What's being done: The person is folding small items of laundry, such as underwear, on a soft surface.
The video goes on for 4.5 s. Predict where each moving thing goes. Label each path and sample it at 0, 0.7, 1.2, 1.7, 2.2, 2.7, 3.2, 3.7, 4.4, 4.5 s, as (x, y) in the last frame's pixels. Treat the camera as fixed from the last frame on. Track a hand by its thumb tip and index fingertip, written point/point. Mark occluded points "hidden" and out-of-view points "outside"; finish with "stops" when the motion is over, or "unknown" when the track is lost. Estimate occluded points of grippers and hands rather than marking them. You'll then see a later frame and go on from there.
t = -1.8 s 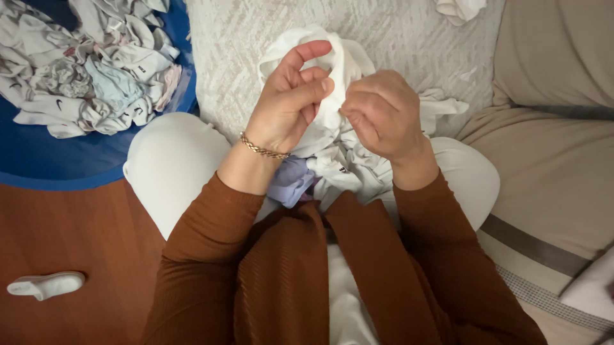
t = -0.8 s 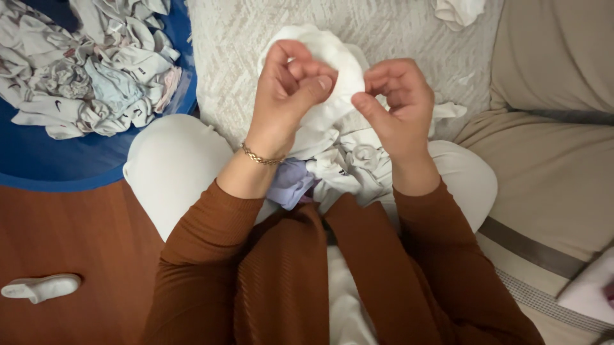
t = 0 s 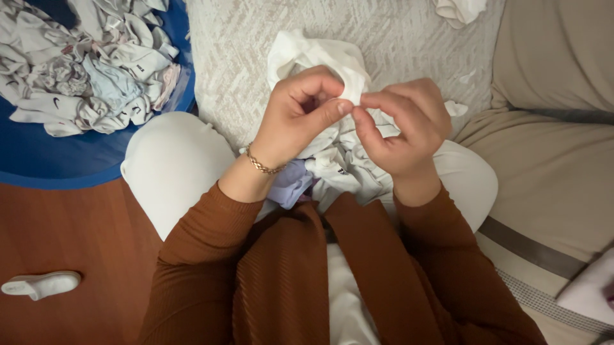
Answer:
white underwear: (331, 59) (328, 70) (328, 66) (325, 70) (325, 74) (331, 76) stops
left hand: (348, 107)/(343, 106) (351, 125)/(347, 117) (348, 116)/(340, 110) (349, 126)/(346, 117) (341, 124)/(334, 125) (343, 130)/(348, 118) (340, 133)/(349, 124) (342, 119)/(345, 114) (349, 120)/(348, 114) (351, 123)/(348, 117)
right hand: (358, 102)/(368, 99) (409, 65)/(413, 67) (365, 114)/(374, 104) (372, 117)/(370, 115) (405, 66)/(413, 72) (360, 127)/(378, 118) (413, 61)/(418, 65) (369, 125)/(382, 114) (364, 117)/(375, 119) (367, 122)/(377, 122)

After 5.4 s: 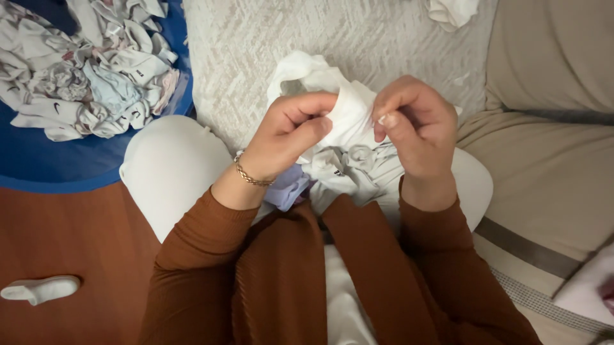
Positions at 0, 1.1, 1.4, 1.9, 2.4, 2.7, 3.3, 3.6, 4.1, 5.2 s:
white underwear: (341, 96) (356, 139) (373, 180) (383, 183) (398, 201) (401, 202) (386, 197) (376, 176) (402, 195) (395, 191)
left hand: (328, 124)/(349, 108) (355, 167)/(366, 155) (367, 196)/(379, 183) (376, 214)/(387, 208) (383, 222)/(398, 200) (384, 225)/(402, 207) (387, 184)/(392, 192) (377, 184)/(388, 189) (395, 212)/(402, 205) (378, 195)/(384, 202)
right hand: (386, 112)/(385, 118) (403, 160)/(396, 156) (394, 202)/(402, 191) (401, 202)/(416, 213) (455, 204)/(467, 204) (416, 218)/(440, 222) (395, 211)/(407, 224) (430, 193)/(444, 197) (405, 216)/(428, 225) (510, 138)/(515, 127)

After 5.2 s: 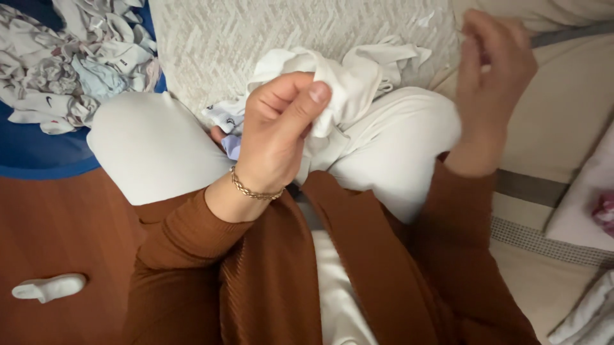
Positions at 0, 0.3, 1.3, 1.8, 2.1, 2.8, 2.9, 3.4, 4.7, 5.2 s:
white underwear: (336, 84) (327, 72) (297, 104) (315, 85) (274, 67) (256, 1) outside (257, 4) (260, 9) (257, 11)
left hand: (319, 91)/(328, 100) (331, 152)/(319, 149) (227, 86)/(244, 78) (220, 134)/(237, 88) (163, 61)/(174, 39) unknown
right hand: (465, 49)/(466, 33) (480, 37)/(487, 13) (389, 110)/(355, 49) (419, 118)/(402, 11) (347, 92)/(359, 55) unknown

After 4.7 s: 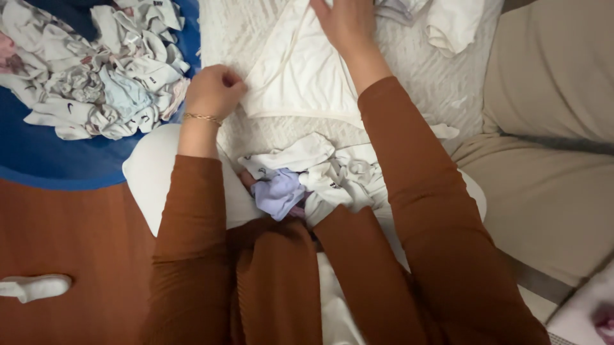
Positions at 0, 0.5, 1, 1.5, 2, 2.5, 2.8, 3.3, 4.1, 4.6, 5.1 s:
white underwear: (305, 69) (303, 71) (310, 79) (319, 88) (325, 89) (316, 87) (306, 92) (282, 90) (310, 84) (309, 91) (309, 91)
white underwear: (454, 24) (454, 24) (454, 24) (454, 24) (454, 24) (454, 24) (454, 24) (454, 24) (442, 22) (391, 108) (384, 94)
left hand: (239, 82)/(235, 82) (245, 102)/(245, 85) (280, 92)/(297, 66) (289, 90)/(298, 76) (310, 99)/(318, 64) (329, 120)/(340, 91) (336, 143)/(340, 102) (252, 92)/(239, 86) (331, 95)/(321, 73) (395, 120)/(403, 111) (380, 143)/(377, 139)

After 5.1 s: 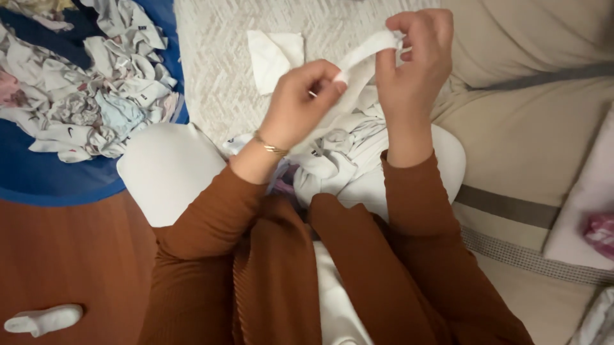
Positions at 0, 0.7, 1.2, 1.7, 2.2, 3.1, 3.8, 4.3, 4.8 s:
white underwear: (353, 72) (292, 150) (334, 203) (325, 162) (323, 205) (268, 23) (281, 28) (265, 22) (255, 23)
left hand: (341, 89)/(339, 86) (282, 134)/(309, 121) (262, 180)/(263, 176) (239, 149)/(233, 148) (186, 220)/(198, 214) (216, 81)/(223, 58) outside outside (212, 25)/(203, 35)
right hand: (390, 49)/(389, 29) (337, 195)/(322, 177) (398, 231)/(384, 237) (424, 199)/(432, 188) (463, 194)/(457, 182) (345, 64)/(331, 58) outside unknown

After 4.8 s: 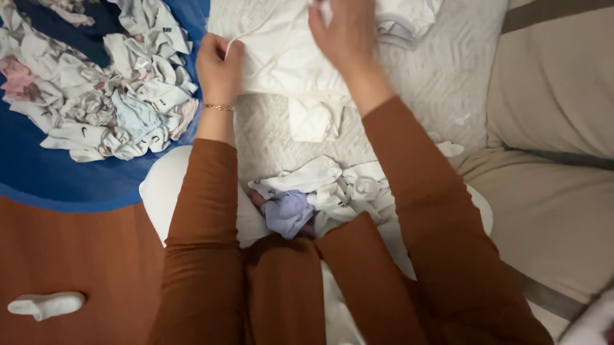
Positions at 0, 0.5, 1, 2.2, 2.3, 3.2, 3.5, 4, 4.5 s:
white underwear: (315, 119) (315, 119) (315, 119) (315, 119) (315, 119) (315, 119) (315, 119) (320, 133) outside
white underwear: (291, 53) (299, 65) (339, 68) (315, 56) (315, 54) (368, 78) (318, 107) (327, 98) outside
left hand: (241, 45)/(229, 54) (235, 31)/(234, 45) (326, 42)/(318, 44) (296, 62)/(287, 68) (298, 58)/(290, 66) (324, 148)/(330, 123) (320, 193)/(320, 170) (308, 105)/(301, 99) outside
right hand: (314, 18)/(319, 11) (302, 100)/(295, 75) (339, 103)/(336, 94) (306, 90)/(302, 55) (307, 96)/(304, 55) (373, 109)/(381, 78) (313, 136)/(305, 111) (326, 128)/(320, 102) (525, 8)/outside

